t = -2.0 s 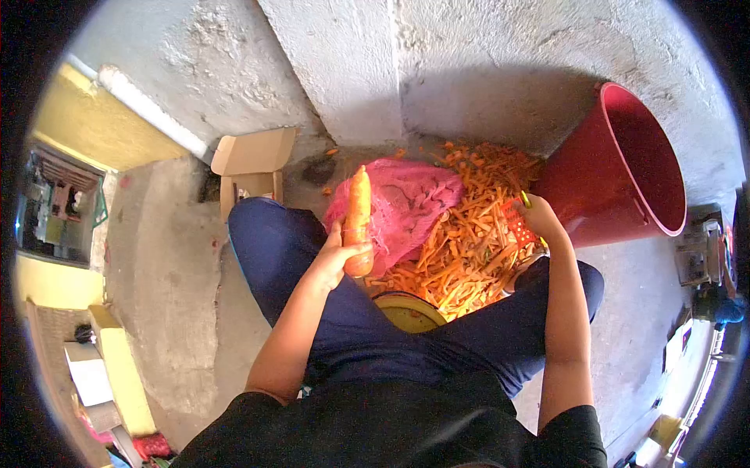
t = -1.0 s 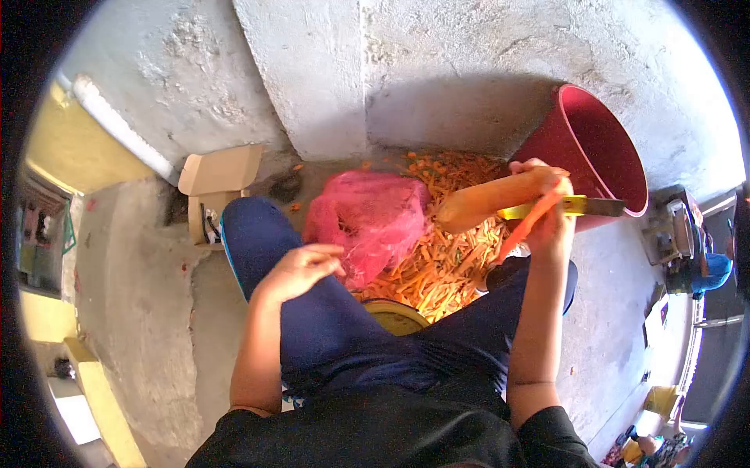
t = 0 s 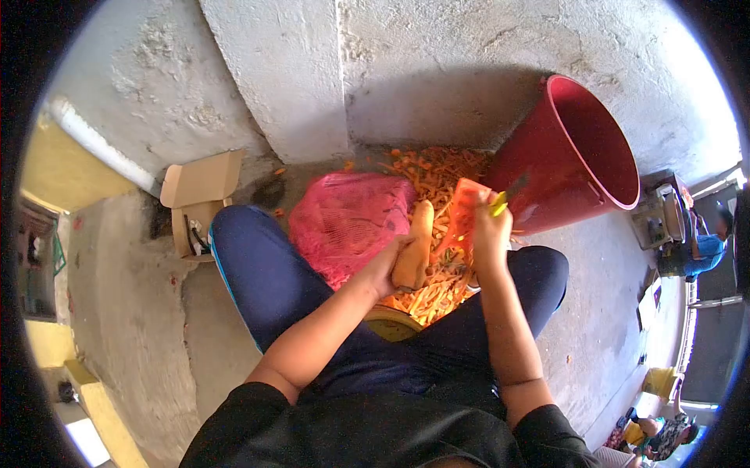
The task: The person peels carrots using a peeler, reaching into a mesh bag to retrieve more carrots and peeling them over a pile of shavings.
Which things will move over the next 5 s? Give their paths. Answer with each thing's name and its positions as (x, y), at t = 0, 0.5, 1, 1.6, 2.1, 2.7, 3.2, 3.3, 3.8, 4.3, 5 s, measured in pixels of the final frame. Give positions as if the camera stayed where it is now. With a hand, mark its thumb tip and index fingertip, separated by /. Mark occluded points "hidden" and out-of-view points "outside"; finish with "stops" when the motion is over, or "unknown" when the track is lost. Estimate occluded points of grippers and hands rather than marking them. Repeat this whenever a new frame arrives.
large carrot: (415, 248) (414, 258) (431, 256) (405, 237) (432, 262) (407, 266) (423, 253) (414, 263) (427, 270) (413, 250) (426, 260)
orange plastic peeler-grater: (461, 216) (420, 237) (497, 182) (426, 232) (489, 179) (416, 245) (462, 200) (430, 233) (457, 207) (431, 243) (495, 183)
yellow-handled knife: (505, 199) (452, 213) (528, 177) (461, 211) (521, 170) (447, 227) (505, 188) (473, 214) (490, 195) (471, 223) (533, 178)
left hand: (411, 237)/(430, 249) (408, 237)/(430, 236) (424, 250)/(438, 260) (402, 227)/(424, 232) (419, 251)/(436, 262) (411, 239)/(432, 242) (417, 244)/(436, 254) (417, 240)/(434, 246) (424, 255)/(439, 265) (411, 239)/(432, 247) (418, 244)/(436, 256)
right hand: (479, 193)/(473, 197) (437, 202)/(441, 207) (518, 168)/(520, 173) (441, 202)/(443, 202) (509, 162)/(512, 167) (432, 212)/(438, 212) (483, 178)/(484, 181) (447, 205)/(450, 204) (477, 182)/(479, 183) (446, 213)/(449, 211) (516, 165)/(517, 167)

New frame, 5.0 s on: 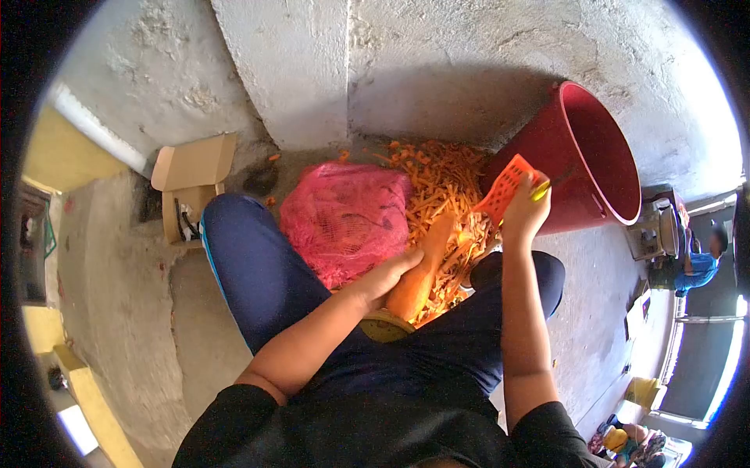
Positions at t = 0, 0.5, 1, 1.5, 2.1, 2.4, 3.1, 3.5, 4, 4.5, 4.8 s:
large carrot: (425, 266) (412, 246) (427, 268) (414, 255) (416, 264) (441, 292) (408, 243) (409, 251) (420, 269) (409, 248) (401, 257)
orange plastic peeler-grater: (503, 191) (426, 255) (515, 183) (446, 229) (426, 246) (525, 185) (449, 208) (440, 209) (524, 186) (459, 202) (415, 235)
yellow-handled knife: (543, 190) (466, 241) (547, 185) (491, 215) (463, 229) (561, 186) (485, 194) (483, 196) (549, 193) (496, 195) (453, 217)
left hand: (419, 249)/(436, 262) (409, 234)/(433, 244) (433, 268)/(438, 262) (406, 236)/(429, 245) (406, 237)/(431, 246) (437, 275)/(451, 295) (424, 254)/(426, 237) (398, 224)/(425, 239) (424, 264)/(431, 265) (401, 234)/(418, 242) (404, 228)/(423, 236)
right hand: (527, 174)/(528, 176) (444, 226)/(450, 222) (539, 168)/(540, 172) (467, 204)/(469, 203) (447, 215)/(455, 213) (552, 171)/(555, 174) (456, 192)/(457, 191) (448, 193)/(450, 189) (538, 172)/(541, 173) (467, 188)/(467, 188) (419, 216)/(426, 209)

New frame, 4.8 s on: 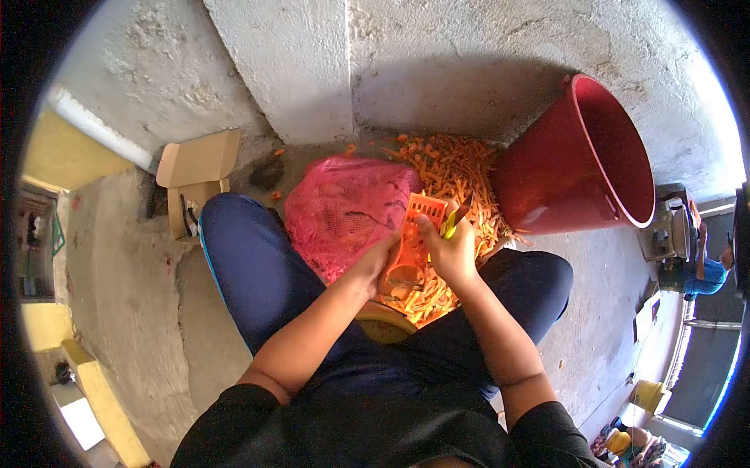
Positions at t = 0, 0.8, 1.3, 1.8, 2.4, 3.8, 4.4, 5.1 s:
large carrot: (401, 260) (397, 249) (417, 263) (403, 249) (403, 247) (398, 259) stops
orange plastic peeler-grater: (414, 239) (403, 241) (485, 177) (459, 202) (464, 202) (406, 245) (427, 215) (408, 248)
yellow-handled knife: (455, 220) (443, 229) (514, 177) (499, 200) (506, 197) (441, 230) (457, 206) (446, 232)
left hand: (404, 230)/(424, 238) (386, 222)/(412, 226) (410, 243)/(427, 251) (420, 261)/(419, 235) (396, 226)/(419, 231) (403, 231)/(421, 235) (397, 234)/(418, 245) (395, 230)/(420, 236)
right hand: (417, 219)/(426, 211) (407, 222)/(416, 213) (496, 163)/(500, 164) (471, 184)/(475, 185) (473, 188)/(474, 185) (407, 225)/(418, 219) (436, 199)/(449, 195) (411, 228)/(420, 220)

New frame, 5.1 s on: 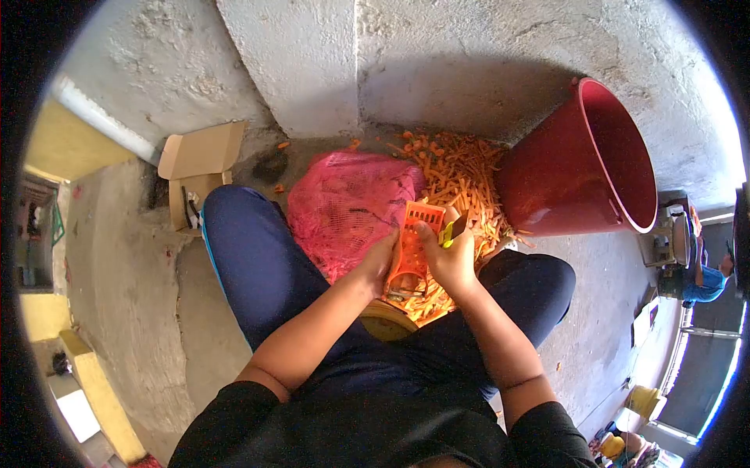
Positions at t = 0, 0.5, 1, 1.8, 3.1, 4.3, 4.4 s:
large carrot: (405, 260) (422, 265) (402, 252) (403, 251) (404, 237) (400, 225) (399, 224)
orange plastic peeler-grater: (414, 246) (489, 182) (419, 243) (427, 242) (460, 208) (448, 228) (452, 218)
yellow-handled knife: (452, 230) (515, 178) (461, 231) (473, 231) (502, 200) (474, 206) (489, 202)
left hand: (400, 227)/(425, 234) (412, 243)/(431, 257) (404, 231)/(426, 237) (409, 232)/(433, 241) (418, 263)/(411, 226) (393, 210)/(413, 218) (391, 208)/(411, 215)
right hand: (417, 225)/(427, 218) (501, 171)/(511, 171) (425, 222)/(432, 215) (433, 223)/(436, 217) (471, 191)/(474, 190) (449, 205)/(447, 205) (461, 197)/(459, 200)

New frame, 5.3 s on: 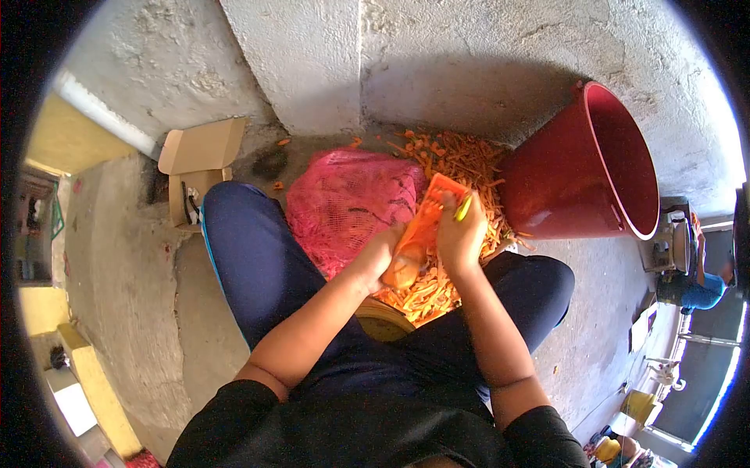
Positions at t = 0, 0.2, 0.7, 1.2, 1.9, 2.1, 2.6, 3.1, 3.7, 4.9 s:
large carrot: (408, 248) (428, 263) (410, 238) (414, 249) (420, 249) (431, 254) (423, 244) (410, 232) (410, 276) (430, 293)
orange plastic peeler-grater: (428, 219) (503, 183) (458, 208) (424, 229) (434, 219) (500, 182) (501, 196) (467, 229) (461, 280) (443, 272)
yellow-handled knife: (464, 206) (536, 178) (504, 204) (460, 218) (471, 201) (532, 175) (532, 191) (487, 213) (462, 253) (438, 243)
left hand: (404, 225)/(425, 233) (419, 252)/(429, 254) (402, 228)/(419, 234) (405, 226)/(426, 233) (430, 267)/(439, 234) (422, 296)/(436, 258) (425, 281)/(421, 248) (422, 254)/(416, 235) (421, 293)/(418, 284) (427, 311)/(425, 295)
right hand: (448, 193)/(455, 195) (519, 169)/(524, 175) (475, 191)/(478, 210) (442, 201)/(450, 206) (451, 188)/(455, 196) (516, 166)/(517, 170) (517, 178)/(515, 183) (472, 210)/(471, 211) (446, 259)/(439, 249) (436, 262)/(429, 253)

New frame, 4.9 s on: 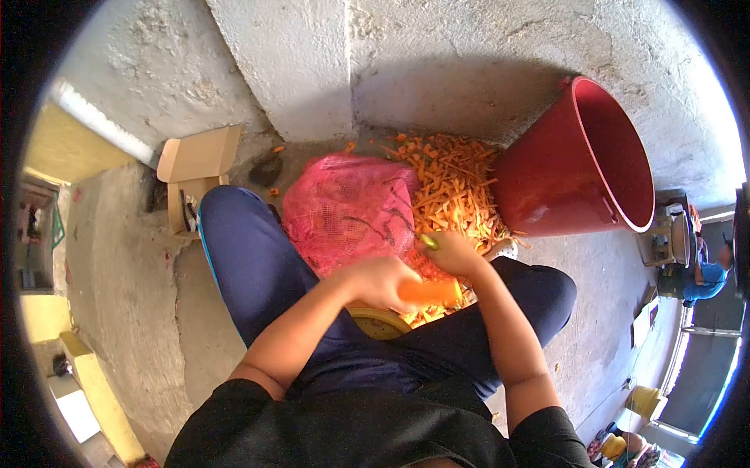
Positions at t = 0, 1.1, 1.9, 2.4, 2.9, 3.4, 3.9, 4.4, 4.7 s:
large carrot: (420, 290) (414, 232) (403, 245) (407, 246) (384, 221) (392, 231) (397, 234) (394, 238) (399, 248)
orange plastic peeler-grater: (434, 270) (453, 254) (449, 210) (465, 196) (452, 262) (447, 265) (441, 266) (442, 278) (440, 275)
yellow-handled knife: (428, 241) (461, 200) (486, 203) (498, 198) (443, 232) (437, 233) (436, 231) (432, 239) (438, 239)
left hand: (417, 308)/(415, 292) (390, 255)/(390, 231) (402, 263)/(392, 252) (404, 262)/(395, 254) (379, 238)/(373, 217) (388, 246)/(386, 225) (390, 244)/(389, 225) (380, 248)/(381, 232) (388, 262)/(392, 247)
right hand: (426, 260)/(420, 251) (447, 211)/(429, 214) (468, 190)/(478, 190) (492, 182)/(500, 183) (433, 239)/(439, 231) (431, 242)/(428, 231) (425, 236)/(429, 235) (422, 248)/(427, 247) (426, 249)/(425, 245)

